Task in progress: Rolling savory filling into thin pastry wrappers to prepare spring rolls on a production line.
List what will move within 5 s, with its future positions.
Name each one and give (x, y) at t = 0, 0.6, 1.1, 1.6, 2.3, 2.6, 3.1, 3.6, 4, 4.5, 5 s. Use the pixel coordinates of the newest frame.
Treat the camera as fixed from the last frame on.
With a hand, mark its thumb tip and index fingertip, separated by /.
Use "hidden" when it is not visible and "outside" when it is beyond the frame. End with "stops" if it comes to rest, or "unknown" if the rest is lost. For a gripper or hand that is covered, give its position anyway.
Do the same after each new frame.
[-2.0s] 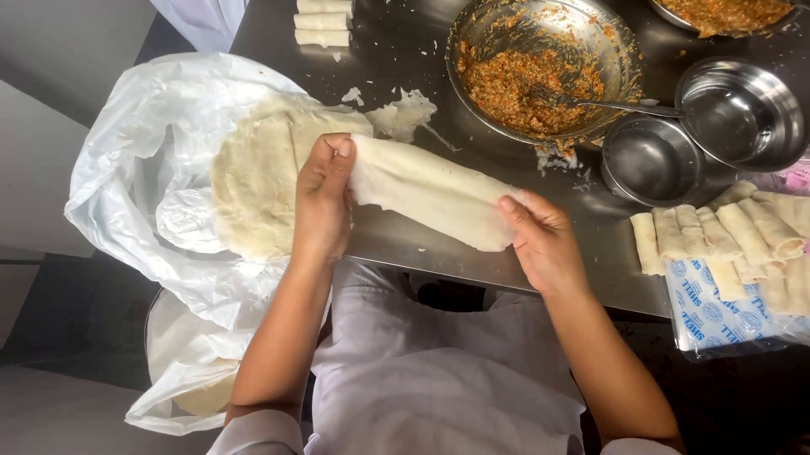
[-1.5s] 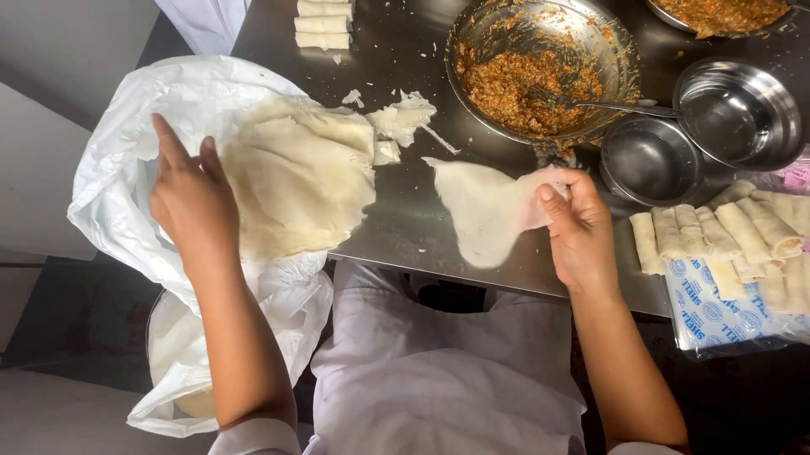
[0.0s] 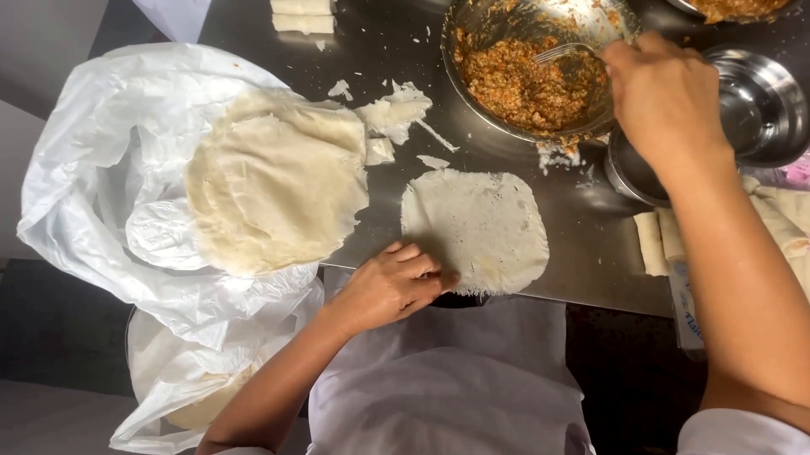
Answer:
thin pastry wrapper: (476, 231) (479, 232) (473, 231) (478, 235) (479, 216) (475, 211) (462, 207) (462, 234) (485, 233) (474, 234) (482, 235)
metal fork: (585, 49) (556, 136) (530, 231) (567, 172) (616, 93) stops
left hand: (439, 279)/(449, 283) (441, 283)/(451, 282) (435, 285)/(451, 282) (444, 283)/(455, 283) (471, 266)/(484, 253) (445, 239)/(444, 237) (448, 244)/(444, 239) (436, 264)/(445, 251) (480, 275)/(492, 253) (474, 280)/(487, 266) (492, 291)/(491, 264)
right hand: (624, 80)/(604, 66) (565, 141)/(560, 144) (533, 235)/(563, 248) unknown

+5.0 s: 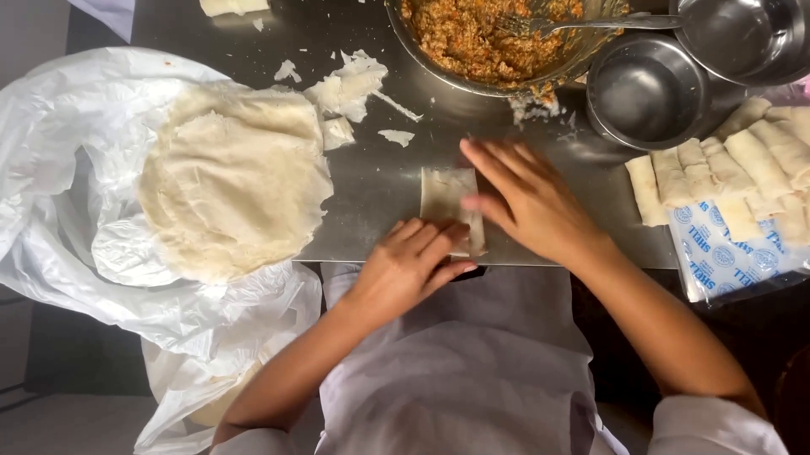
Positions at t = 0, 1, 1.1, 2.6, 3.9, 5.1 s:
thin pastry wrapper: (451, 209) (449, 195) (450, 195) (457, 242) (593, 177) (605, 196)
thin pastry wrapper: (240, 177) (240, 177) (240, 177) (240, 177) (151, 179) (481, 326)
left hand: (468, 267)/(464, 239) (436, 215)/(442, 195) (434, 210)/(442, 192) (452, 255)/(449, 229) (111, 187)/(127, 171) (421, 298)/(429, 312)
right hand: (463, 213)/(461, 152) (474, 201)/(459, 189) (470, 195)/(461, 184) (465, 250)/(443, 211) (605, 200)/(612, 173) (539, 291)/(532, 301)

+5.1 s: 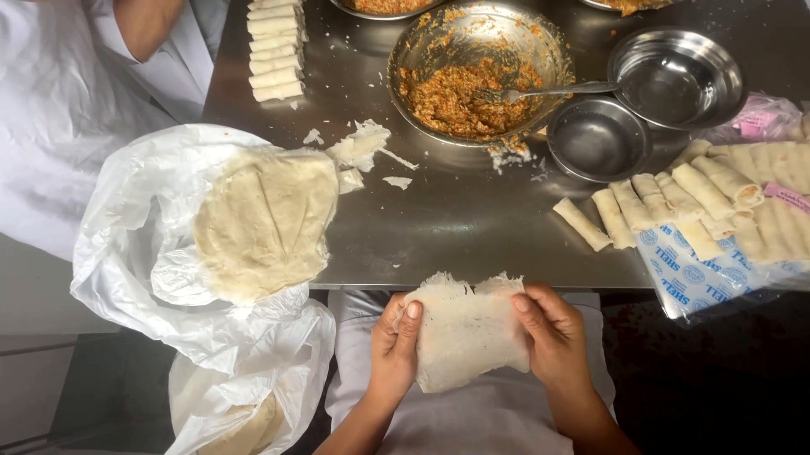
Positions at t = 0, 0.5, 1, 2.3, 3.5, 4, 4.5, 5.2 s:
thin pastry wrapper: (468, 331) (469, 331) (469, 312) (449, 229) stops
metal fork: (551, 91) (551, 91) (551, 91) (551, 91) (489, 112) (506, 152) (504, 219) (460, 210)
left hand: (415, 306)/(423, 321) (411, 315)/(428, 309) (400, 278)/(413, 269) (443, 286)/(447, 290) (442, 286)/(443, 291) (440, 291)/(446, 285) (431, 288)/(434, 290) (434, 292)/(436, 290)
right hand: (519, 299)/(514, 310) (527, 302)/(513, 299) (537, 277)/(525, 269) (449, 155)/(446, 142) (499, 108)/(495, 118) (529, 151)/(525, 154) (524, 214)/(541, 221) (475, 213)/(495, 224)

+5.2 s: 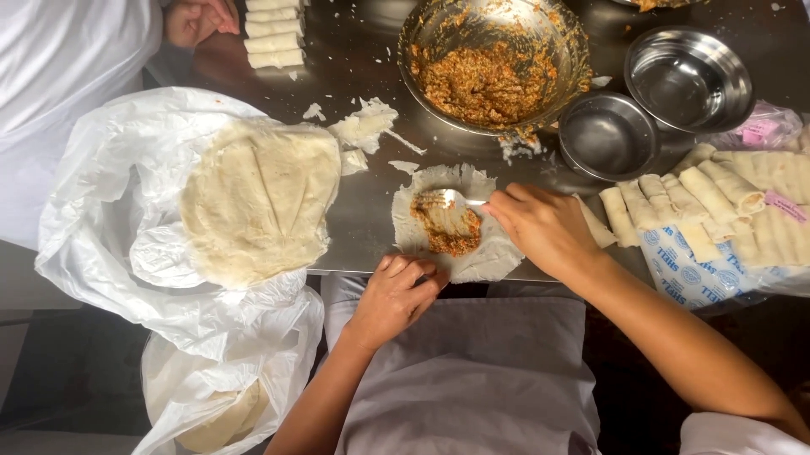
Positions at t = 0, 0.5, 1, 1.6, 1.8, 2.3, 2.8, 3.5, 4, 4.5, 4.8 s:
thin pastry wrapper: (456, 224) (459, 225) (449, 224) (460, 230) (452, 205) (451, 209) (438, 200) (452, 197) (445, 205) (447, 201) (444, 192)
metal fork: (473, 202) (534, 87) (555, 99) stops
left hand: (439, 285)/(442, 283) (430, 278)/(437, 285) (440, 284)/(439, 285) (442, 278)/(434, 287) (438, 214)/(434, 218) (422, 232)/(419, 237) (416, 242)/(420, 235) (449, 233)/(455, 212) (431, 229)/(443, 212) (438, 226)/(431, 228) (437, 220)/(434, 226)
right hand: (489, 206)/(508, 219) (542, 99)/(553, 107) (433, 233)/(414, 230) (495, 153)/(481, 137) (478, 212)/(465, 195) (503, 227)/(481, 221) (471, 234)/(454, 229) (549, 162)/(576, 147) (441, 196)/(432, 163) (472, 220)/(458, 211) (461, 220)/(446, 209)

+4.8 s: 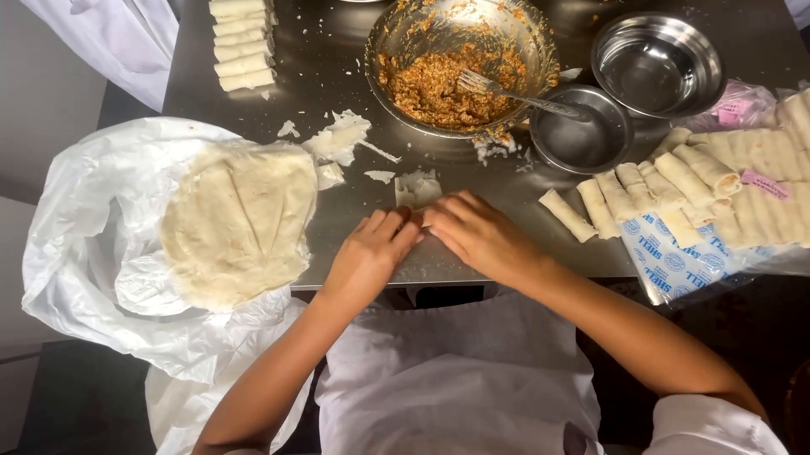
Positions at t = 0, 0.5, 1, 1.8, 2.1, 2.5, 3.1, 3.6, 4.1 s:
thin pastry wrapper: (419, 200) (420, 195) (418, 183) (473, 269) (649, 177) stops
thin pastry wrapper: (240, 221) (240, 221) (240, 221) (240, 221) (240, 221) (252, 210) (410, 266) (439, 282) (428, 304)
left hand: (413, 229)/(411, 234) (406, 193)/(408, 194) (397, 188)/(403, 185) (462, 275)/(458, 257) (332, 225)/(324, 235) (213, 202)/(179, 196) (376, 254)/(385, 243) (409, 289)/(409, 279) (453, 324)/(443, 283)
right hand: (438, 226)/(422, 216) (434, 184)/(428, 191) (435, 182)/(425, 180) (474, 280)/(460, 246) (639, 200)/(645, 177) (603, 206)/(601, 189) (450, 263)/(445, 219) (468, 260)/(456, 244) (451, 298)/(429, 287)

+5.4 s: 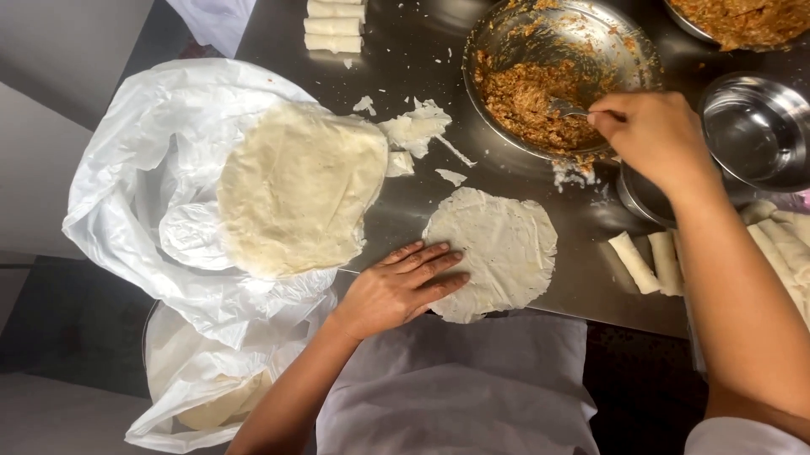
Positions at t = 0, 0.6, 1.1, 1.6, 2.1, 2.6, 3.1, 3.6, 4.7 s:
thin pastry wrapper: (491, 253) (484, 253) (485, 252) (487, 249) (490, 223) (488, 234) (488, 233) (470, 241) (472, 252)
metal fork: (582, 111) (534, 257) (541, 260) (579, 131) (596, 152) stops
left hand: (448, 288)/(466, 276) (443, 300)/(437, 299) (440, 300)/(435, 303) (469, 303)/(461, 303) (497, 271)/(493, 244) (458, 273)/(460, 271) (453, 274)/(464, 257) (432, 279)/(439, 272) (489, 302)/(493, 288)
right hand: (594, 115)/(588, 112) (547, 253)/(568, 268) (558, 258)/(587, 276) (582, 146)/(597, 155) (500, 269)/(500, 240) (532, 274)/(525, 260) (552, 268)/(537, 254) (514, 277)/(495, 264) (494, 288)/(470, 232)

